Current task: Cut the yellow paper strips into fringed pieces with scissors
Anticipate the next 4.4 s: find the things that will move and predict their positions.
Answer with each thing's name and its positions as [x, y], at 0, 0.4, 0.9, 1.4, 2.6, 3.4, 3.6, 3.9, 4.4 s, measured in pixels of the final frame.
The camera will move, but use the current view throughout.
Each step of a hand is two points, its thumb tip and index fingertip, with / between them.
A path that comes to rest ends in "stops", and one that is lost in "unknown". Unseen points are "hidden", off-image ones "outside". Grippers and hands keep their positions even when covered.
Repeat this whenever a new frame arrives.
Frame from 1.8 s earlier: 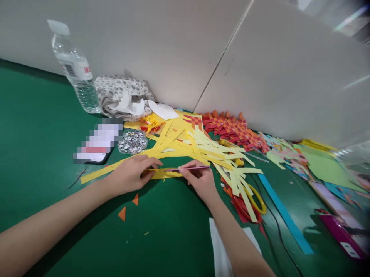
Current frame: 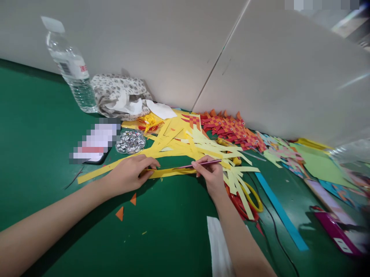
purple metal craft tool: [198, 165] [194, 167] [191, 166] [199, 164] [200, 162] [202, 162] [200, 164] [184, 167] [191, 165]
right hand: [193, 162]/[197, 166] [187, 165]/[190, 169] [184, 165]/[187, 168] [192, 162]/[196, 167] [197, 160]/[200, 164] [197, 160]/[202, 164] [193, 162]/[197, 165] [176, 167]/[179, 169] [186, 163]/[189, 167]

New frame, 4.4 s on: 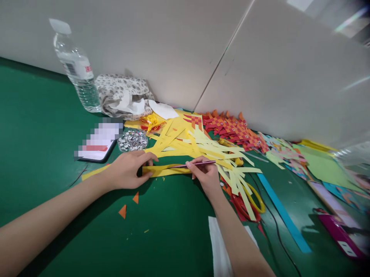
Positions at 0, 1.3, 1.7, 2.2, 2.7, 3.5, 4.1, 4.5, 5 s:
purple metal craft tool: [193, 165] [190, 169] [188, 167] [194, 166] [187, 167] [186, 167] [185, 168] [182, 168] [188, 166]
left hand: [150, 171]/[156, 163] [152, 169]/[157, 166] [153, 169]/[157, 171] [153, 169]/[156, 172] [152, 170]/[156, 172] [153, 169]/[156, 171] [148, 171]/[156, 170] [149, 171]/[156, 167] [149, 171]/[153, 168]
right hand: [188, 163]/[191, 167] [178, 167]/[182, 171] [180, 166]/[183, 169] [188, 163]/[192, 166] [179, 166]/[182, 169] [178, 166]/[182, 170] [176, 166]/[180, 170] [173, 168]/[177, 171] [181, 166]/[184, 169]

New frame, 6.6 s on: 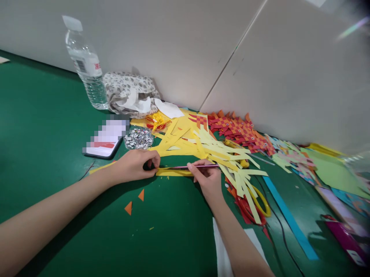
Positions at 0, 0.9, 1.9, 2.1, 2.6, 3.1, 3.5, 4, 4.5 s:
purple metal craft tool: [195, 167] [187, 168] stops
left hand: [154, 169]/[156, 168] [152, 169]/[162, 162] [153, 169]/[163, 161] [153, 169]/[163, 161] [152, 170]/[162, 164] [153, 170]/[162, 160] [152, 170]/[163, 160] [152, 170]/[163, 161] [152, 170]/[163, 157]
right hand: [189, 165]/[192, 169] [180, 166]/[182, 170] stops

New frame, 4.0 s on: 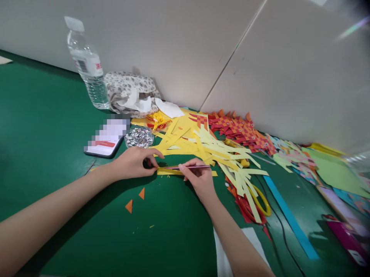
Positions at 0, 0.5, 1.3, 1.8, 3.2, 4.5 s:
purple metal craft tool: [188, 167] [188, 167] [188, 167] [189, 167] [186, 168] [205, 164]
right hand: [180, 166]/[184, 169] [180, 166]/[183, 169] [180, 166]/[183, 169] [181, 165]/[185, 168] [177, 167]/[180, 170] [199, 160]/[201, 163]

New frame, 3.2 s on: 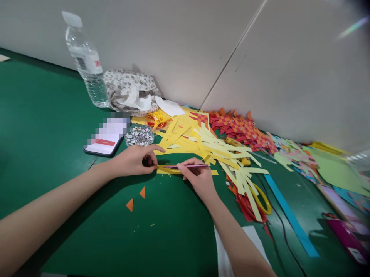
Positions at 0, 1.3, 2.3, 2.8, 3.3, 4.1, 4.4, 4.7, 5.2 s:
purple metal craft tool: [187, 166] [206, 162] [195, 165] [193, 169] [191, 171] [222, 152] [211, 147] [210, 160] [204, 155]
folded yellow paper strip: [172, 170] [176, 165] [175, 171] [174, 166] [171, 173] [163, 134] [171, 145] stops
left hand: [152, 167]/[165, 154] [156, 165]/[162, 161] [161, 173]/[160, 167] [166, 174]/[160, 168] [163, 167]/[162, 170] [162, 148]/[157, 154] [161, 150]/[163, 150] [161, 151]/[162, 149] [161, 153]/[162, 150]
right hand: [178, 165]/[181, 169] [200, 158]/[202, 161] [187, 174]/[188, 166] [187, 171]/[186, 171] [187, 172]/[183, 173] [216, 154]/[225, 143] [212, 153]/[206, 150] [213, 152]/[204, 165] [204, 154]/[200, 157]

